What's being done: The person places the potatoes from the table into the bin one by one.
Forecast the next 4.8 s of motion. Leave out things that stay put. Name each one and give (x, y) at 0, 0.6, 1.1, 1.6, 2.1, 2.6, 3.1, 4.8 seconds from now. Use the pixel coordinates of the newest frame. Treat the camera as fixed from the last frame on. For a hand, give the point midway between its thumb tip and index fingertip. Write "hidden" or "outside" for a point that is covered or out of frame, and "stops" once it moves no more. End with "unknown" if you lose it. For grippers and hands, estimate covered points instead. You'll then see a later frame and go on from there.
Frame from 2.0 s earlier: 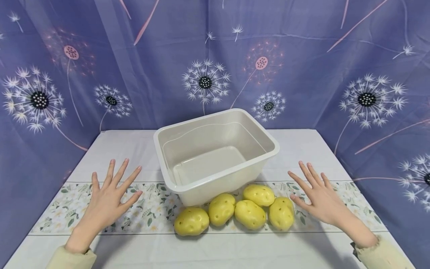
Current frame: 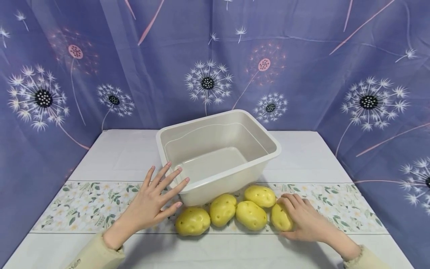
yellow potato: (282, 217) (295, 188) (292, 152) (257, 128) (239, 122) (232, 126) (221, 164) (221, 164)
right hand: (281, 218) (293, 191) (291, 154) (255, 132) (237, 126) (231, 129) (237, 127) (266, 191)

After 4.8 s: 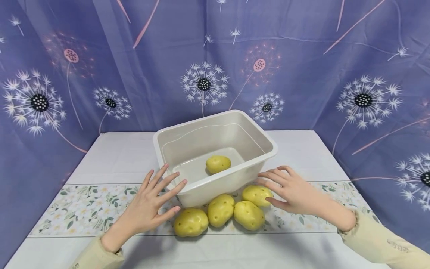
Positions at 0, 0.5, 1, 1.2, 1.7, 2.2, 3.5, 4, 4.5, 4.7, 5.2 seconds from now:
yellow potato: (249, 215) (249, 215) (249, 215) (247, 214) (247, 217) (252, 210) (264, 147) (249, 130) (239, 120) (236, 119) (231, 127)
right hand: (262, 190) (248, 215) (243, 224) (243, 224) (246, 224) (251, 219) (262, 152) (248, 135) (237, 124) (235, 124) (233, 122)

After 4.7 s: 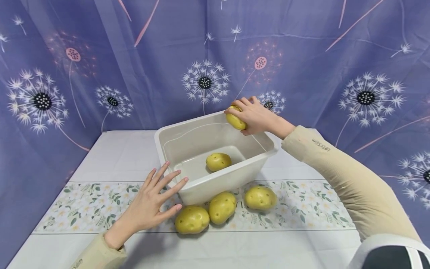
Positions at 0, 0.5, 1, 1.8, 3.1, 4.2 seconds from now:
yellow potato: (236, 117) (232, 126) (235, 160) stops
left hand: (187, 192) (187, 192) (187, 192) (187, 192) (195, 179) (196, 185)
right hand: (236, 122) (234, 120) (239, 121) (248, 139) (263, 189) (260, 202)

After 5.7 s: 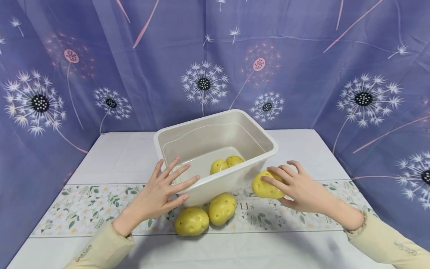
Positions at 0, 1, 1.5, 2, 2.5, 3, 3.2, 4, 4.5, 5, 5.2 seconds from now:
yellow potato: (269, 185) (258, 140) (242, 125) (236, 121) (231, 128) (226, 151) stops
right hand: (273, 190) (262, 142) (245, 126) (237, 123) (237, 121) (247, 122) (248, 125) (258, 156) (243, 193) (230, 213) (227, 216)

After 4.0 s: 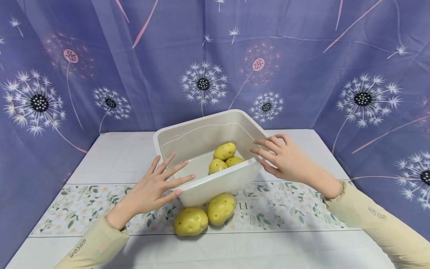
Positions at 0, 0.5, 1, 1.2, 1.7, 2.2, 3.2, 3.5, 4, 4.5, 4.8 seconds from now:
yellow potato: (221, 209) (221, 209) (221, 209) (221, 209) (219, 210) (220, 211) (243, 198) (250, 187) (261, 162) (257, 130) (250, 117)
right hand: (257, 156) (242, 193) (229, 213) (226, 216) (222, 213) (222, 212) (247, 202) (254, 191) (262, 165) (259, 134) (253, 120)

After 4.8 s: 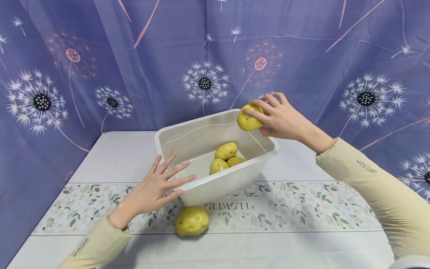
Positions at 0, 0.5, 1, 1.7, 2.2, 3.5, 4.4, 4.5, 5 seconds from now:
yellow potato: (251, 117) (240, 112) (236, 115) (229, 155) stops
right hand: (255, 120) (242, 115) (238, 116) (244, 123) (248, 147) (204, 225) (192, 229) (192, 229) (203, 224)

